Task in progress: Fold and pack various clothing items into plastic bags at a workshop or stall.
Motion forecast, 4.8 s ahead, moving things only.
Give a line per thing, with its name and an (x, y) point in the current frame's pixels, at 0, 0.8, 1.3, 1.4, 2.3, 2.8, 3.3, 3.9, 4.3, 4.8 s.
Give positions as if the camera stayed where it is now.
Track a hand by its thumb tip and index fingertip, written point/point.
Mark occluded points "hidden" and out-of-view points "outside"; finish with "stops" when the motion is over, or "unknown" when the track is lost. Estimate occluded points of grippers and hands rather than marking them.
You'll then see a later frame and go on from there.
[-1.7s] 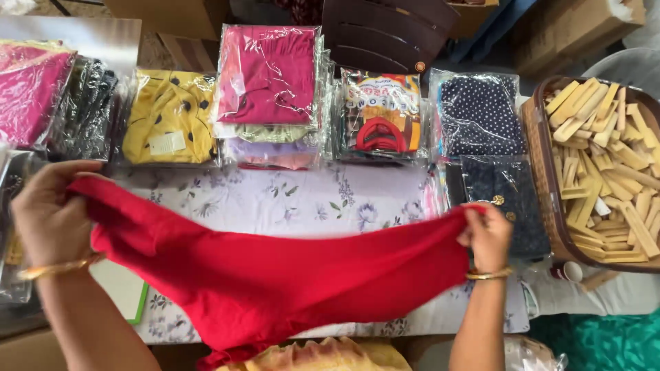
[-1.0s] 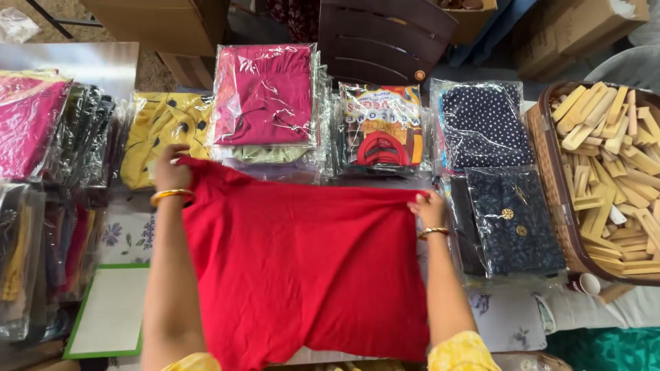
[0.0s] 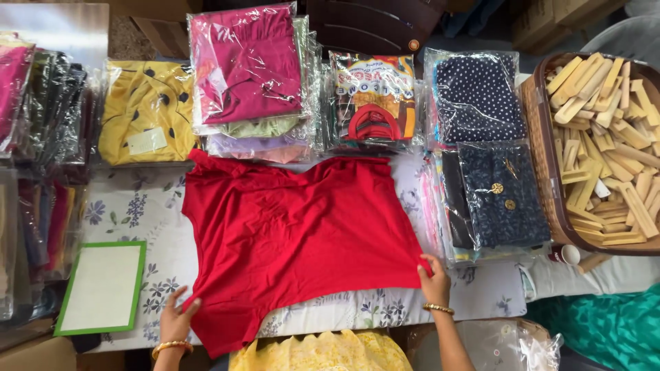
red printed T-shirt: (294, 235) (297, 258) (298, 240) (296, 242) (292, 247) (312, 251) (294, 239) (290, 235) (291, 253) (298, 250)
left hand: (204, 304)/(186, 287) (191, 350)/(183, 321) (178, 279)/(171, 271) (179, 285)/(169, 277) (187, 308)/(162, 293) (224, 200)/(215, 190) (193, 172)/(191, 171) (185, 178)/(184, 177) (174, 242)/(178, 238) (198, 220)/(197, 211)
right hand: (417, 264)/(423, 254) (419, 297)/(425, 291) (417, 262)/(419, 256) (416, 267)/(421, 262) (403, 286)/(414, 276) (383, 232)/(384, 223) (377, 179)/(381, 172) (389, 191)/(390, 186) (399, 224)/(394, 221) (389, 212)/(392, 206)

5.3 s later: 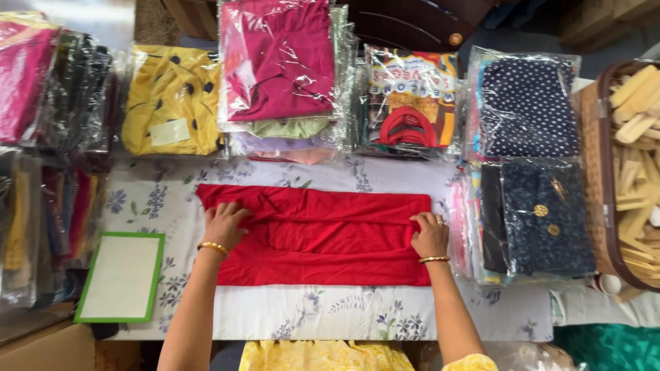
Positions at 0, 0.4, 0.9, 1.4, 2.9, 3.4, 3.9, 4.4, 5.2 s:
red printed T-shirt: (322, 237) (317, 237) (319, 240) (320, 238) (310, 241) (312, 241) (304, 239) (316, 238) (318, 241)
left hand: (245, 231)/(248, 213) (228, 222)/(234, 217) (223, 202)/(222, 190) (261, 229)/(255, 207) (204, 193)/(201, 189) (256, 216)/(246, 193) (218, 247)/(213, 232) (210, 258)/(198, 253) (241, 225)/(241, 214)
right hand: (415, 231)/(413, 218) (427, 222)/(426, 218) (417, 210)/(418, 200) (374, 232)/(383, 213) (419, 208)/(425, 204) (386, 230)/(401, 208) (417, 250)/(424, 238) (408, 259)/(415, 243) (401, 269)/(406, 249)

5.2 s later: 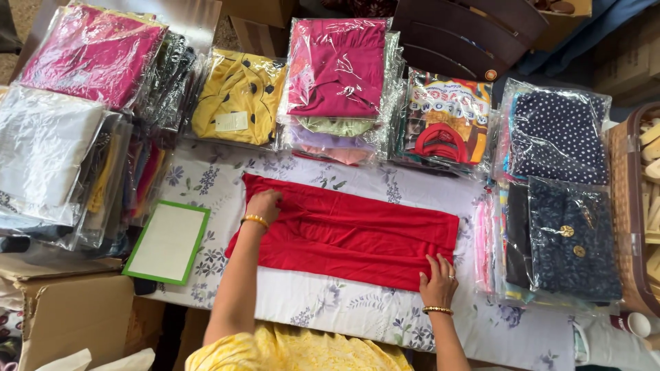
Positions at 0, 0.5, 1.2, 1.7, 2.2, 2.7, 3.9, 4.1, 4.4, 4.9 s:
red printed T-shirt: (345, 235) (339, 236) (332, 233) (328, 237) (321, 234) (323, 231) (323, 234) (320, 236) (322, 237) (276, 230)
left hand: (278, 211)/(280, 201) (280, 246)/(281, 241) (345, 246)/(347, 245) (384, 254)/(386, 250) (393, 241)/(392, 233) (392, 253)/(391, 228) (392, 281)/(399, 265) (413, 308)/(418, 289) (404, 296)/(403, 286) (290, 272)/(282, 259)
right hand: (421, 274)/(428, 254) (438, 264)/(451, 254) (445, 249)/(447, 248) (432, 250)/(445, 249) (410, 251)/(415, 236) (383, 265)/(401, 236) (394, 249)/(398, 232) (418, 236)/(409, 227) (421, 231)/(409, 226) (311, 197)/(314, 191)

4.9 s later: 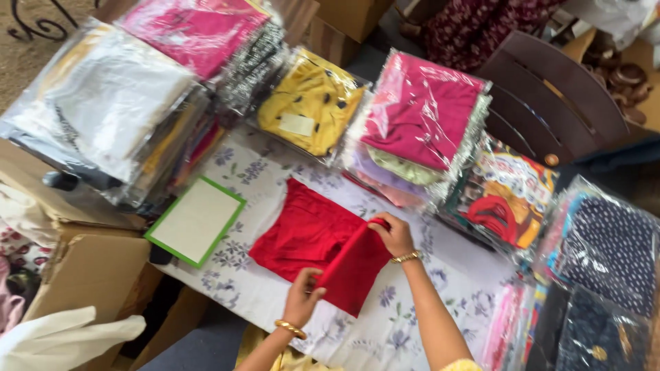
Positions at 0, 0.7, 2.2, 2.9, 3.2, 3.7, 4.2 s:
red printed T-shirt: (325, 245) (300, 237) (405, 282) stops
left hand: (325, 292)/(321, 276) (256, 244)/(250, 236) (363, 261)/(368, 256) (386, 226)/(385, 213) (381, 228)/(380, 212) (361, 287)/(351, 279) (357, 300)/(351, 284)
right hand: (370, 224)/(374, 219) (286, 181)/(291, 174) (448, 300)/(450, 294) (445, 255)/(452, 250) (449, 256)/(459, 250) (426, 316)/(435, 314) (426, 324)/(431, 324)

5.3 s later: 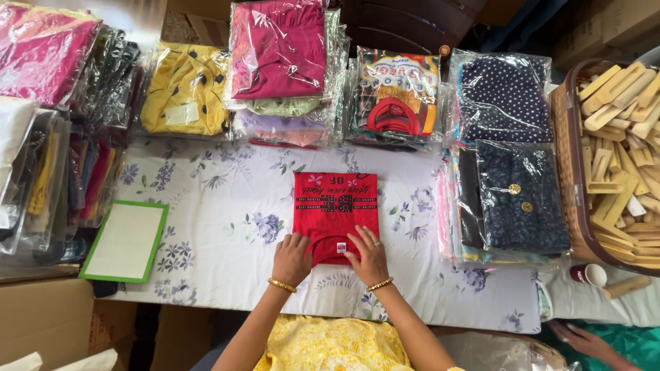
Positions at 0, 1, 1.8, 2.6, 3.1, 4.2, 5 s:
left hand: (308, 254)/(307, 246) (305, 178)/(297, 165) (338, 194)/(336, 171) (303, 282)/(312, 253) (297, 248)/(292, 251) (292, 253)/(287, 245) (303, 241)/(297, 235)
right hand: (347, 253)/(349, 236) (375, 177)/(381, 169) (344, 192)/(351, 171) (363, 267)/(368, 240) (377, 257)/(383, 255) (378, 254)/(378, 265) (378, 243)/(388, 238)

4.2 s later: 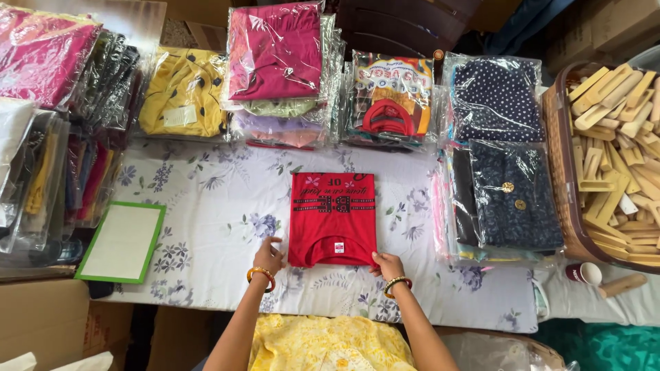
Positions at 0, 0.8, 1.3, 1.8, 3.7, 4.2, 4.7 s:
clear plastic bag: hidden hidden hidden hidden hidden (421, 299) (312, 228)
left hand: (287, 252)/(282, 245) (297, 239)/(292, 233) (330, 208)/(324, 184) (332, 191)/(328, 168) (300, 280)/(302, 269) (306, 258)/(315, 253) (238, 225)/(265, 216)
right hand: (373, 252)/(372, 264) (372, 240)/(381, 235) (342, 211)/(348, 187) (350, 191)/(358, 168) unknown

